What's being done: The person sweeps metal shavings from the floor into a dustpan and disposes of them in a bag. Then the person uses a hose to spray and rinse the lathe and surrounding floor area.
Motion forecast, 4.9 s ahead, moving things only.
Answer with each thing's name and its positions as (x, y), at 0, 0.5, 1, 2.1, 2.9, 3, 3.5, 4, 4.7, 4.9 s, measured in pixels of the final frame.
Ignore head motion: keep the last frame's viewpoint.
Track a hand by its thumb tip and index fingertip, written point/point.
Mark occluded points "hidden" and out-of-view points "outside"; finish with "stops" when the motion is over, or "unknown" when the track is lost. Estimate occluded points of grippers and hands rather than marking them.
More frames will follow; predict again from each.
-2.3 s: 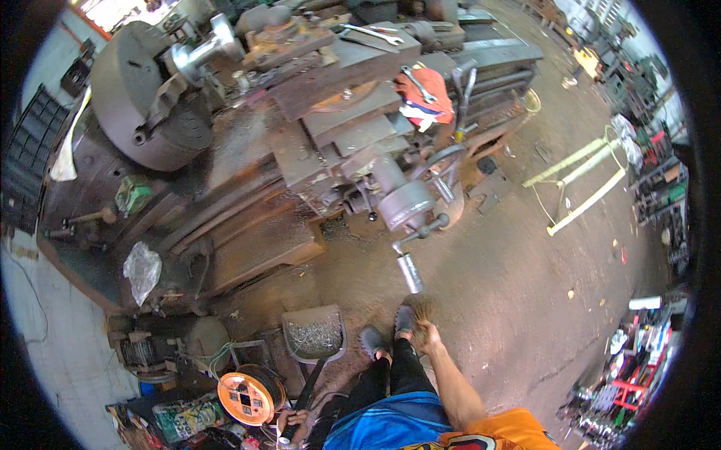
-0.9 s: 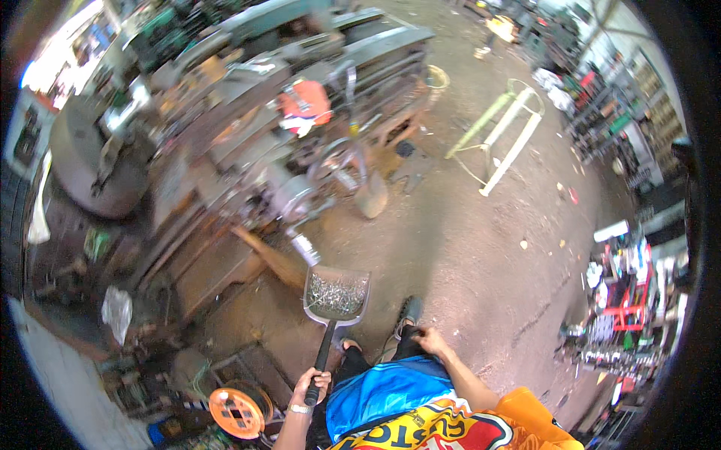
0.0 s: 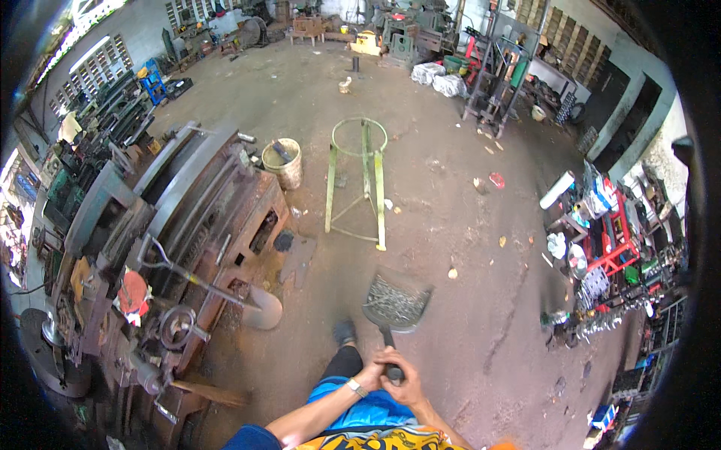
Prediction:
gray long-handled dustpan: (395, 304) (459, 204) (474, 116) (368, 45) (274, 39) (261, 40) (213, 48) (162, 76) (112, 111) (97, 122)
left hand: (391, 353)/(394, 357) (474, 258)/(478, 266) (426, 158)/(427, 159) (356, 86)/(352, 87) (302, 105)/(302, 108) (273, 94)/(273, 98) (252, 105)/(253, 109) (216, 122)/(216, 127) (164, 144)/(167, 149) (146, 156)/(149, 160)
right hand: (385, 380)/(384, 360) (502, 229)/(507, 230) (514, 134)/(517, 135) (401, 32)/(402, 32) (300, 23)/(300, 23) (285, 22)/(285, 23) (228, 32)/(227, 34) (182, 50)/(182, 50) (124, 92)/(124, 92) (108, 106)/(108, 106)

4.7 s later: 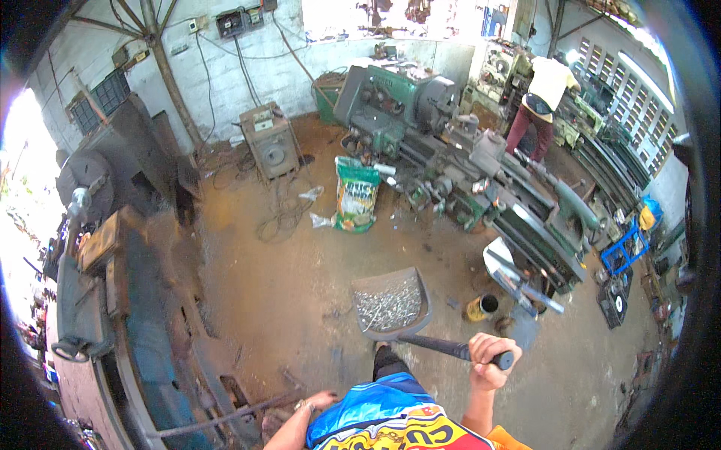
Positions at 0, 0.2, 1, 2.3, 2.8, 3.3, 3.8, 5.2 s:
gray long-handled dustpan: (391, 304) (383, 217) (357, 99) (352, 111) (353, 121) (355, 124) (355, 124) (385, 153)
left hand: (338, 400)/(338, 396) (336, 352)/(336, 352) (334, 173)/(333, 179) (339, 198)/(334, 198) (339, 200)/(334, 199) (338, 204)/(334, 203) (338, 202)/(334, 200) (351, 180)/(360, 181)
right hand: (479, 368)/(486, 360) (455, 264)/(462, 260) (381, 93)/(386, 92) (317, 110)/(322, 110) (299, 130)/(302, 128) (293, 131)/(296, 130) (292, 132)/(296, 130) (359, 151)/(367, 157)

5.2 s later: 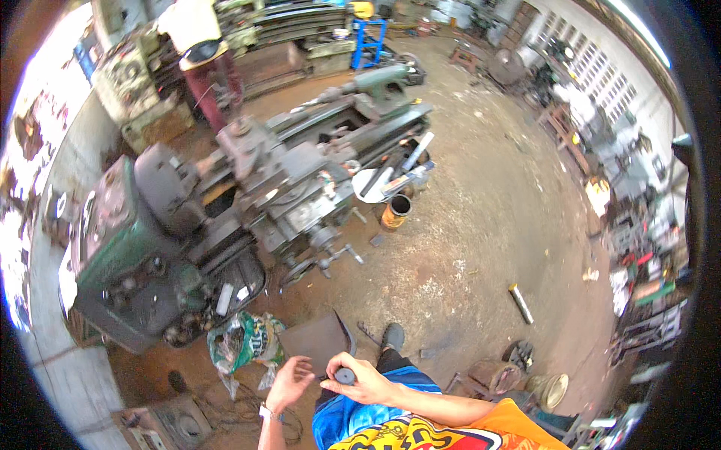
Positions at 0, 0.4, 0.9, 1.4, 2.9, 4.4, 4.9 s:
gray long-handled dustpan: (318, 341) (393, 312) (391, 266) (356, 266) hidden hidden hidden
left hand: (312, 377)/(308, 363) (400, 324)/(399, 315) (391, 262)/(387, 260) (367, 249)/(365, 245) (381, 214)/(382, 216) (362, 218)/(361, 219) (366, 219)/(363, 220)
right hand: (327, 386)/(332, 372) (430, 315)/(432, 298) (503, 328)/(504, 326) (452, 388)/(447, 387) (447, 370)/(444, 374) (441, 394)/(440, 394) (451, 375)/(449, 380)

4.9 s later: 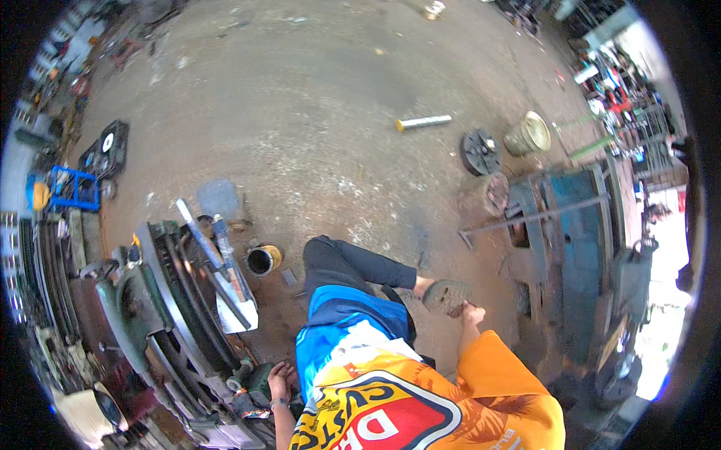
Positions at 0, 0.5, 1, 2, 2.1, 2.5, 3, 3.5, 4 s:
left hand: (284, 368)/(283, 363) (308, 352)/(308, 347) (283, 266)/(287, 268) (244, 69)/(244, 76) (252, 56)/(249, 63) (326, 27)/(323, 36) (395, 18)/(396, 23) (438, 10)/(435, 16) (498, 21)/(492, 25)
right hand: (464, 303)/(467, 305) (437, 227)/(443, 225) (345, 157)/(354, 159) (334, 101)/(337, 103) (335, 92)/(337, 98) (360, 82)/(349, 94) (438, 36)/(433, 43) (442, 46)/(438, 53) (521, 63)/(518, 65)

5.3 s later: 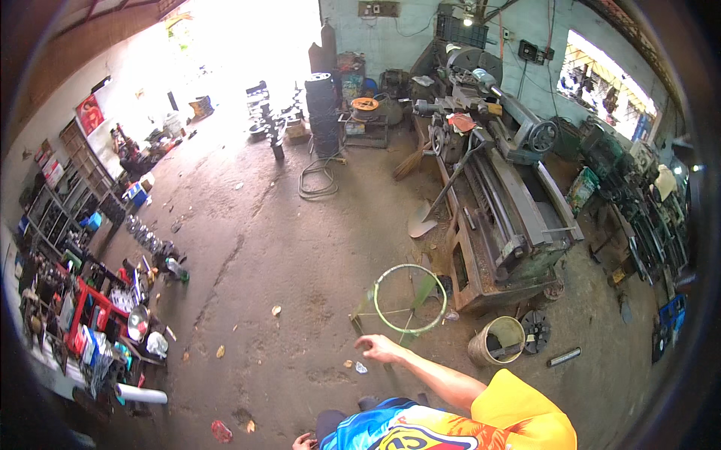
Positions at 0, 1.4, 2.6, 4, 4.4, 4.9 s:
left hand: (315, 441)/(313, 434) (287, 204)/(291, 206) (406, 97)/(409, 97) (450, 85)/(452, 84) stops
right hand: (368, 357)/(361, 347) (342, 187)/(346, 186) (469, 79)/(468, 79) (485, 85)/(489, 90) (484, 86)/(489, 90) (510, 105)/(514, 109)

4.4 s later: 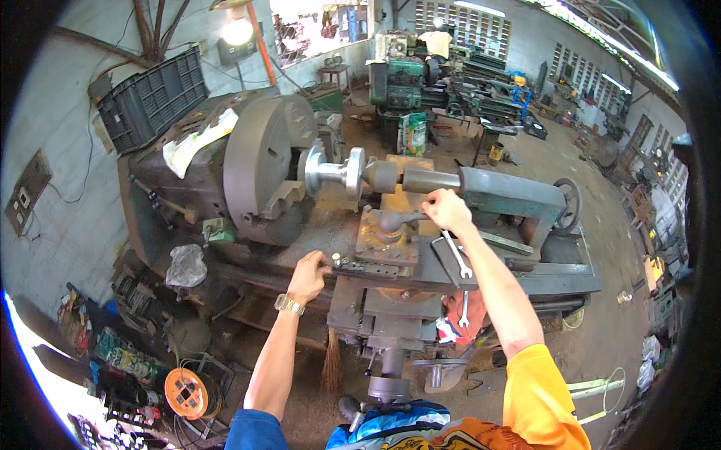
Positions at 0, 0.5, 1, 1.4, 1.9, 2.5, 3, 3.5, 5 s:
dark hex key: (442, 261) (442, 261) (442, 261) (442, 261) (442, 261) (436, 257) (395, 293) (348, 330) (348, 311)
left hand: (330, 270)/(327, 265) (321, 274)/(316, 263) (292, 314)/(288, 303) (329, 264)/(316, 253) (331, 262)/(323, 260) (341, 269)/(341, 258) (339, 265)/(339, 258) (299, 325)/(297, 320) (298, 377)/(297, 375)
right hand: (426, 206)/(429, 204) (451, 183)/(451, 182) (434, 185)/(430, 182) (430, 205)/(432, 202) (423, 201)/(423, 197) (450, 275)/(449, 263) (466, 297)/(462, 290) (349, 332)/(344, 336) (349, 319)/(343, 321)

